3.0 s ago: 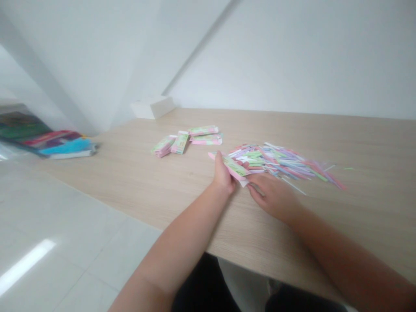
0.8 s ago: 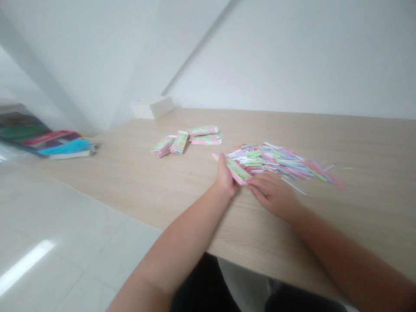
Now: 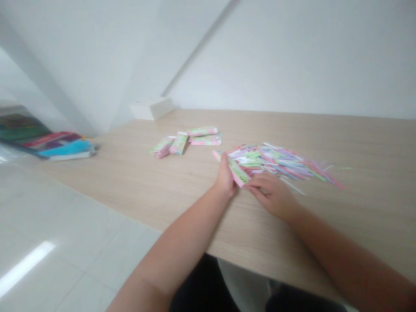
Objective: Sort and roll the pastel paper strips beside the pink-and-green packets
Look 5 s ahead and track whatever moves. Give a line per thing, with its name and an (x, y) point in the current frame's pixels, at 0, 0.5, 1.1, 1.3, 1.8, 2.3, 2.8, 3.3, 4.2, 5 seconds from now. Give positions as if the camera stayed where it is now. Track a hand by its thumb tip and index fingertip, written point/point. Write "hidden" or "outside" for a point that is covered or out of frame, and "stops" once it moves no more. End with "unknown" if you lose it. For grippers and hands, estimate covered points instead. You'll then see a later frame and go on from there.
pink-and-green packet: (236, 171) (238, 172) (239, 172) (239, 171) (237, 171) (233, 169) (235, 168) (230, 166) (249, 163) (245, 176)
left hand: (224, 154)/(238, 161) (225, 154)/(242, 161) (225, 153)/(243, 160) (226, 153)/(244, 159) (221, 156)/(241, 160) (219, 154)/(238, 158) (219, 153)/(237, 158) (213, 154)/(230, 154) (244, 157)/(226, 139) (265, 185)/(260, 173)
right hand: (250, 188)/(245, 187) (251, 187)/(248, 180) (251, 185)/(252, 179) (252, 184)/(253, 178) (256, 184)/(250, 183) (253, 187)/(246, 185) (253, 184)/(249, 182) (248, 182)/(248, 172) (268, 167)/(270, 163) (262, 172)/(262, 165)

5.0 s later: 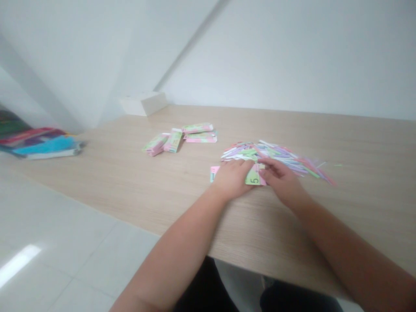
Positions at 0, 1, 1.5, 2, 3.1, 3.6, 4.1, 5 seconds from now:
pink-and-green packet: (242, 174) (242, 174) (241, 173) (240, 173) (246, 162) (237, 161) (239, 159) (233, 168)
left hand: (262, 183)/(257, 171) (263, 184)/(249, 169) (255, 180)/(247, 165) (254, 177)/(246, 163) (249, 171)/(247, 143) (256, 159)/(248, 155) unknown
right hand: (259, 169)/(259, 162) (256, 168)/(261, 167) (256, 172)/(256, 164) (255, 176)/(247, 165) (260, 166)/(259, 159) (251, 173)/(245, 168) (244, 183)/(243, 169) (242, 187)/(242, 174)

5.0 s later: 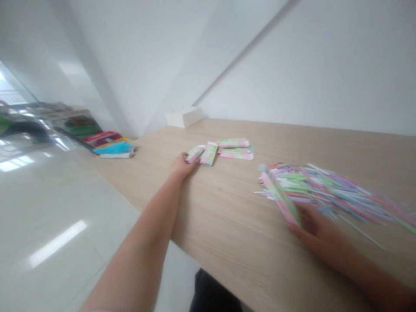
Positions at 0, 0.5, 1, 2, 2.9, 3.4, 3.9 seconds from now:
pink-and-green packet: (280, 196) (279, 198) (277, 200) (280, 193) (207, 144) (193, 154) (184, 160)
pink-and-green packet: (194, 153) (198, 156) (201, 157) (203, 163) stops
pink-and-green packet: (197, 159) (203, 162) (206, 159) (211, 164) stops
pink-and-green packet: (209, 153) (214, 158) stops
left hand: (199, 161)/(188, 156) (198, 163)/(192, 157) (209, 167)/(200, 160) (286, 200)/(267, 176) (207, 152)/(203, 143) (207, 165)/(196, 154) (210, 164)/(201, 155)
right hand: (289, 221)/(287, 204) (287, 222)/(286, 203) (287, 222)/(286, 202) (282, 231)/(285, 204) (279, 231)/(274, 204) stops

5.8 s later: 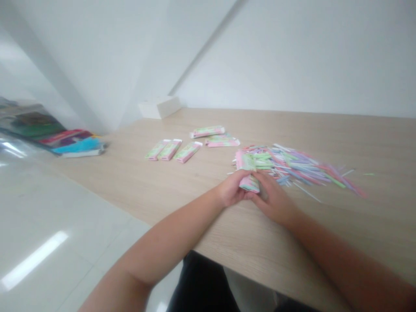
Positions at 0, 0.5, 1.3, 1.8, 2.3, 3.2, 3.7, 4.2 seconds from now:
pink-and-green packet: (247, 171) (245, 173) (263, 177) (215, 135) (193, 145) (186, 177) stops
left hand: (251, 170)/(260, 173) (241, 162)/(263, 173) (258, 193)/(250, 167) (217, 148)/(207, 142) (197, 155)/(187, 149) (218, 150)/(216, 142) (224, 143)/(221, 140) (231, 140)/(230, 139)
right hand: (250, 194)/(251, 172) (249, 198)/(245, 178) (275, 172)/(271, 172) (260, 183)/(259, 181) (259, 185)/(259, 183) (260, 185)/(258, 185) (258, 188)/(256, 189) (256, 190)/(255, 192)

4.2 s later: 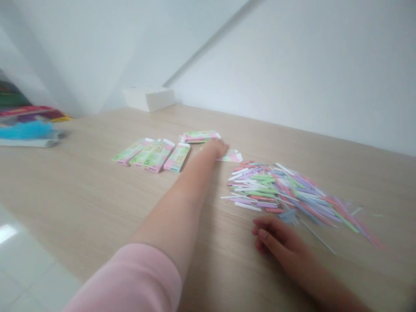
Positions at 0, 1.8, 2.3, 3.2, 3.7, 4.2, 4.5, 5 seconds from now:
pink-and-green packet: (200, 137) (290, 255) (300, 237) (260, 251) (267, 250) (268, 251) (259, 243) (260, 237)
pink-and-green packet: (226, 155) (212, 161) stops
pink-and-green packet: hidden (282, 196) (223, 187) (206, 209) stops
left hand: (227, 149)/(226, 148) (299, 206)/(273, 191) (230, 202)/(217, 185) (238, 178)/(264, 201) (234, 179)/(268, 208) (241, 182)/(273, 194) (237, 178)/(265, 196) (256, 187)/(261, 187)
right hand: (258, 230)/(253, 227) (264, 246)/(253, 205) (273, 218)/(262, 210) (256, 273)/(251, 227) (242, 277)/(248, 247) (239, 281)/(246, 235) (250, 262)/(244, 238) (255, 247)/(253, 214)

